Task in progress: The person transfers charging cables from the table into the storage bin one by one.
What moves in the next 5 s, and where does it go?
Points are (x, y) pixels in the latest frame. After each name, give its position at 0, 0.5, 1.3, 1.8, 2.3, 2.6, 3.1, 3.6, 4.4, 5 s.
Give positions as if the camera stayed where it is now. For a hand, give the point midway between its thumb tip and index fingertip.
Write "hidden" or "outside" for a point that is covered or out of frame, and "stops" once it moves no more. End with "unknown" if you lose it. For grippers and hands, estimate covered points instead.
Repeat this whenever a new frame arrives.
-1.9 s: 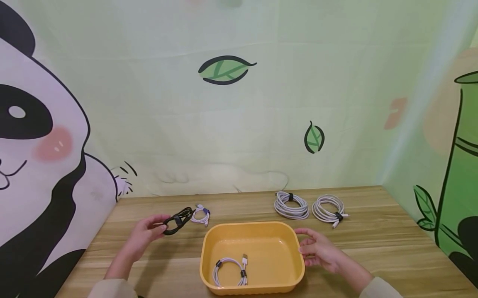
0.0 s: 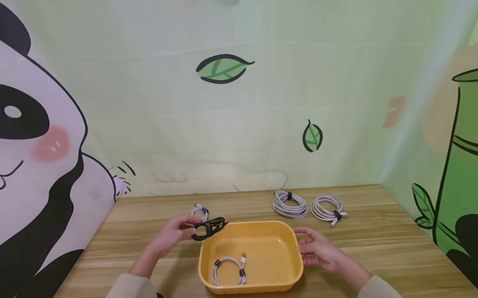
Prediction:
coiled black charging cable: (209, 228) (217, 233) (225, 236) (228, 238) (232, 240) (233, 243) stops
left hand: (200, 220) (207, 222) (215, 225) (218, 226) (221, 228) (222, 229) stops

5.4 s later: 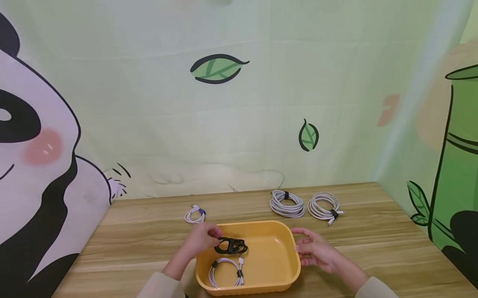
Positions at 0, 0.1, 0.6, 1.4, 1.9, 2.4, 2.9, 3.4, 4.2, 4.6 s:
left hand: (220, 232) (220, 233) (218, 233) (217, 232) (216, 233) (218, 232) (214, 222) (199, 213) (194, 211) (193, 211)

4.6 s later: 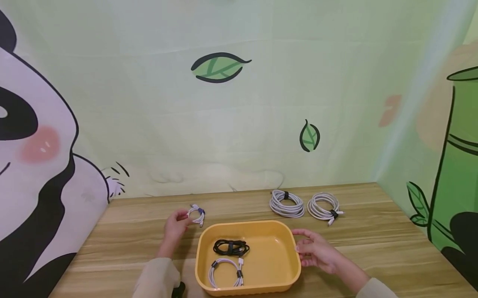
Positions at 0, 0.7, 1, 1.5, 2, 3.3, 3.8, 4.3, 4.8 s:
small white cable coil with blue strap: (196, 215) (195, 215) (195, 215) (195, 215) (197, 217) (199, 224) stops

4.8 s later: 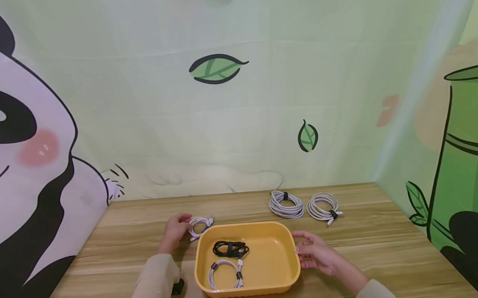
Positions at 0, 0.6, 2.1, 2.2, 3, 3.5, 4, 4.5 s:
small white cable coil with blue strap: (199, 227) (199, 226) (193, 226) (193, 226) (199, 222) (207, 223) (213, 228) (217, 236)
left hand: (192, 216) (192, 214) (187, 214) (187, 215) (194, 211) (202, 210) (208, 213) (214, 220)

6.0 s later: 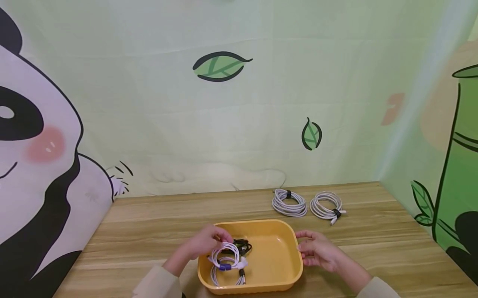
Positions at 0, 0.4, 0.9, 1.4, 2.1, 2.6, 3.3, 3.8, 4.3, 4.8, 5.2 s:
small white cable coil with blue strap: (226, 257) (226, 261) (228, 268) stops
left hand: (225, 237) (227, 241) (226, 246) (227, 247) (228, 249) (228, 250) (229, 247) (226, 236) (221, 231) (213, 231) (208, 231)

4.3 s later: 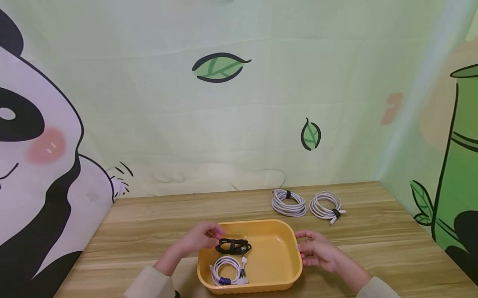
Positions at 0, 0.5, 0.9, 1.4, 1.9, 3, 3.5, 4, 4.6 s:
left hand: (221, 231) (213, 231) (208, 232) stops

